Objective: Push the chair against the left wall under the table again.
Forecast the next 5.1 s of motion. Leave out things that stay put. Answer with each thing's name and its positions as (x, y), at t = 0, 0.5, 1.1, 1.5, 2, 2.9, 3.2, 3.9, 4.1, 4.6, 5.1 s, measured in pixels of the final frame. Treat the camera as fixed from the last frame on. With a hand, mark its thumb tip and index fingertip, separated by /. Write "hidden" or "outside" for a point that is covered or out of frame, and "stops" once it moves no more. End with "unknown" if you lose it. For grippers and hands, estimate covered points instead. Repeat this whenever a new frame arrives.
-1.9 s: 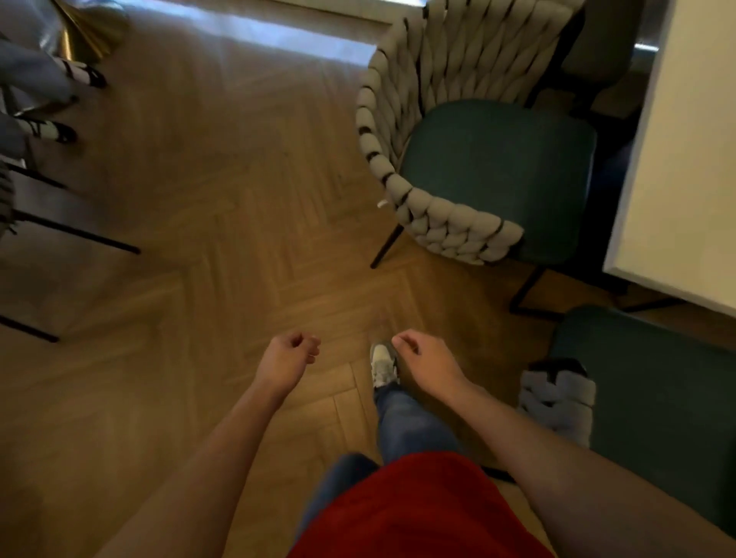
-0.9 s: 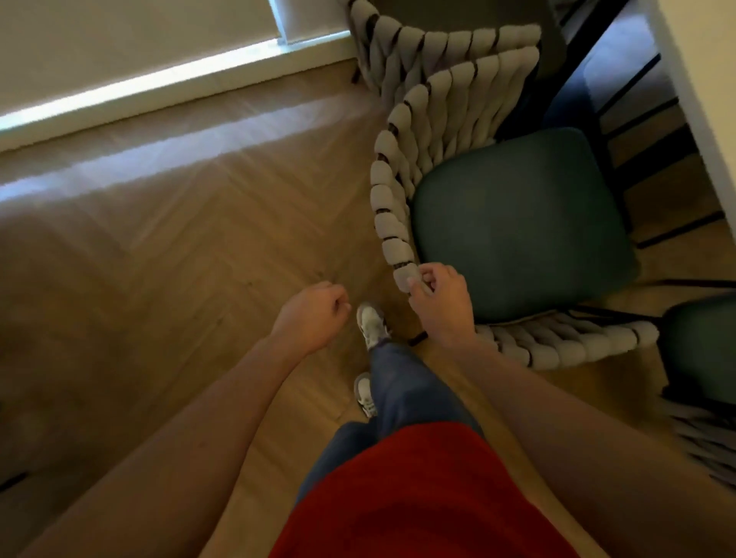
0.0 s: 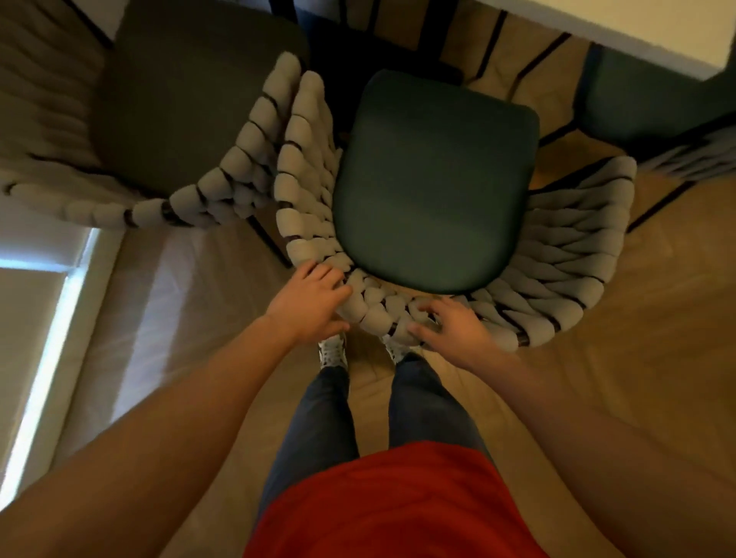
woven-back chair with olive-grey seat: (184, 115) (184, 115) (184, 115) (220, 125) (232, 132) (196, 127) (192, 126) (185, 119) (180, 118) (170, 117) (159, 113)
left hand: (351, 325)/(349, 289) (354, 315)/(350, 286) (124, 255)/(120, 228) (20, 218)/(32, 199) (14, 198)/(32, 172) outside outside outside outside outside outside
right hand: (409, 325)/(419, 308) (398, 332)/(417, 308) (180, 258)/(192, 214) (104, 222)/(124, 188) (91, 221)/(132, 206) (20, 205)/(87, 197) (65, 179)/(106, 167) (114, 182)/(144, 191) (111, 180)/(141, 191) (116, 183)/(139, 191) (100, 178)/(155, 189)

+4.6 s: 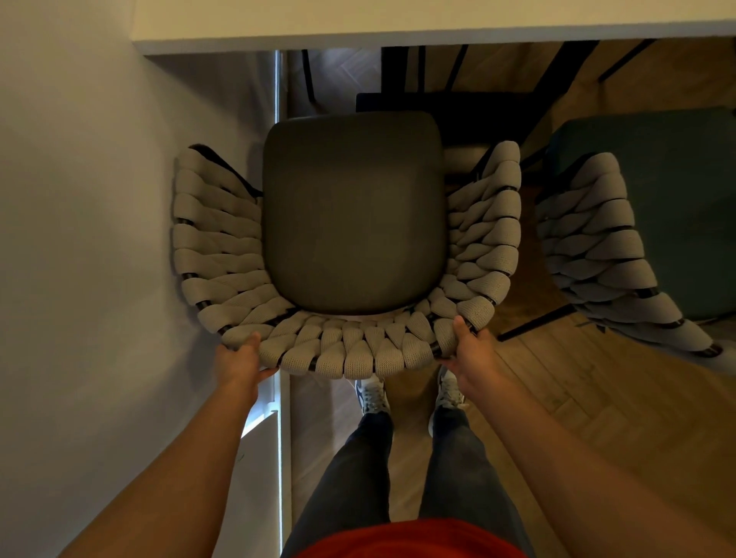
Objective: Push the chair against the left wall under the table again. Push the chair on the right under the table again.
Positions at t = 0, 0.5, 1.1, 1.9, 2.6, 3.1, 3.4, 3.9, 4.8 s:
woven-back chair with green seat: (679, 230) (679, 230) (679, 230) (679, 230) (679, 230) (679, 230) (679, 230) (683, 225) (663, 236)
left hand: (258, 336)/(241, 334) (247, 334)/(236, 349) (302, 377)/(292, 351) (301, 383)/(291, 353) (419, 395)/(412, 371) (684, 408)/(670, 380) outside outside outside
right hand: (456, 320)/(459, 319) (448, 321)/(487, 313) (377, 371)/(386, 338) (377, 370)/(386, 340) (497, 395)/(498, 361) outside outside outside outside

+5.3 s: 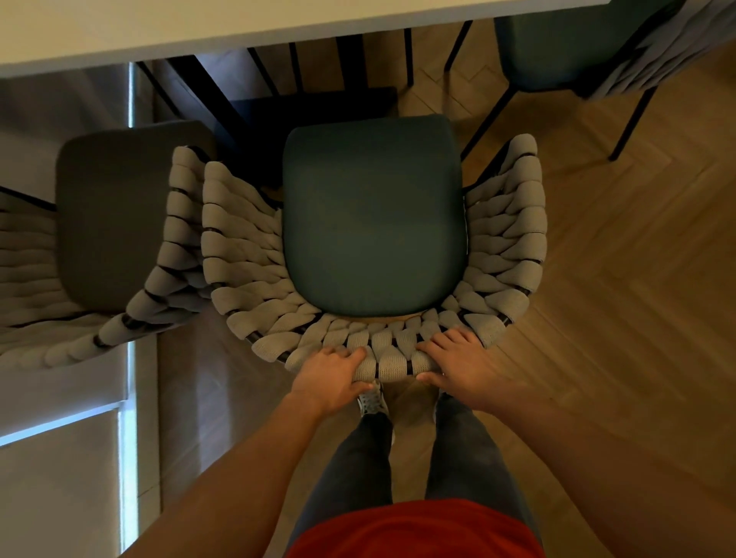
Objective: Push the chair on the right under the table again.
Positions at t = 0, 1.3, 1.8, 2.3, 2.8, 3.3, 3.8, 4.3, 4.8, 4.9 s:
woven-back chair with green seat: (376, 232) (376, 233) (366, 225) (366, 215) (373, 224) stops
left hand: (373, 381)/(363, 349) (274, 328)/(266, 327) (271, 323)/(261, 325) (274, 309)/(266, 309) (274, 311)/(267, 310) (288, 308)/(281, 307) (283, 310)/(277, 307) (283, 311)/(277, 311) (342, 347)/(332, 316) (351, 357)/(345, 325)
right hand: (418, 373)/(415, 343) (474, 306)/(480, 320) (476, 287)/(471, 297) (475, 274)/(463, 280) (478, 294)/(476, 303) (494, 279)/(483, 286) (487, 282)/(479, 294) (487, 290)/(484, 299) (402, 341)/(414, 313) (401, 350)/(413, 324)

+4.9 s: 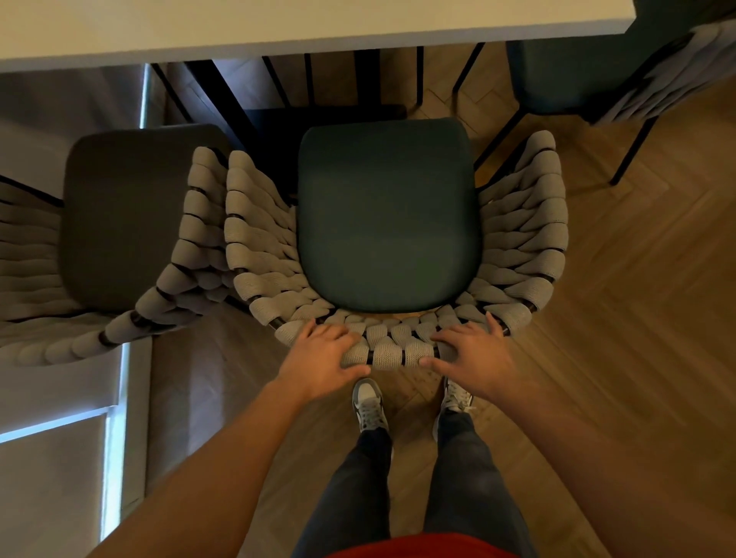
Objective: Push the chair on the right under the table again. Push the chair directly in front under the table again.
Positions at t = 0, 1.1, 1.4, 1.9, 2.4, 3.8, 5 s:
left hand: (368, 364)/(359, 331) (369, 363)/(357, 337) (369, 363)/(357, 337) (371, 361)/(361, 334) (369, 324)/(360, 312) (497, 264)/(501, 270) (666, 191)/(660, 197)
right hand: (419, 359)/(429, 333) (458, 328)/(468, 330) (439, 358)/(446, 335) (442, 353)/(446, 331) (451, 335)/(456, 317) (562, 250)/(550, 243) (695, 202)/(678, 191)

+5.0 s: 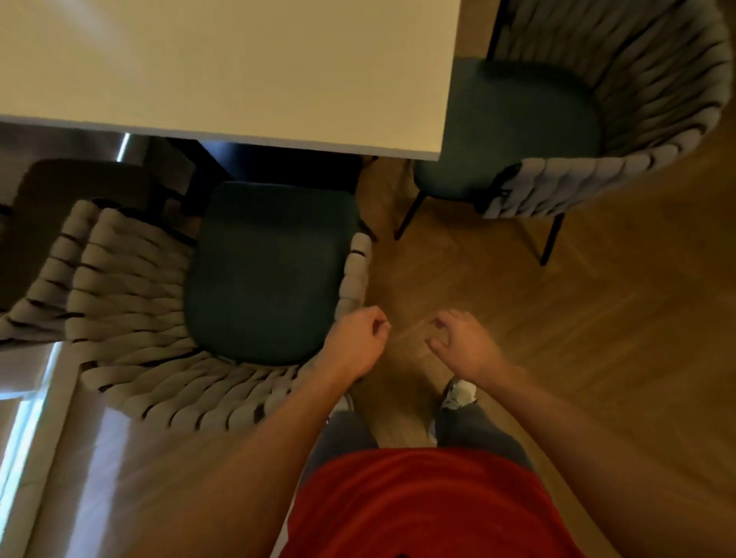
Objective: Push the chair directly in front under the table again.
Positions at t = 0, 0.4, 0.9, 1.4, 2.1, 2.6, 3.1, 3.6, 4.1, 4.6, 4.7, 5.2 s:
left hand: (388, 322)/(390, 324) (552, 264)/(547, 265) (651, 128)/(638, 135) (695, 86)/(680, 99) (722, 82)/(682, 96) (706, 90)/(666, 107) (697, 83)/(648, 113) (638, 142)/(622, 175) (640, 139)/(630, 165) (642, 142)/(629, 172) (644, 142)/(631, 171) (649, 138)/(636, 167)
right hand: (427, 333)/(428, 317) (596, 282)/(594, 271) (705, 127)/(695, 119) (705, 69)/(680, 72) (728, 34)/(688, 37) (711, 39)/(674, 48) (687, 49)/(650, 54) (690, 43)/(652, 48) stops

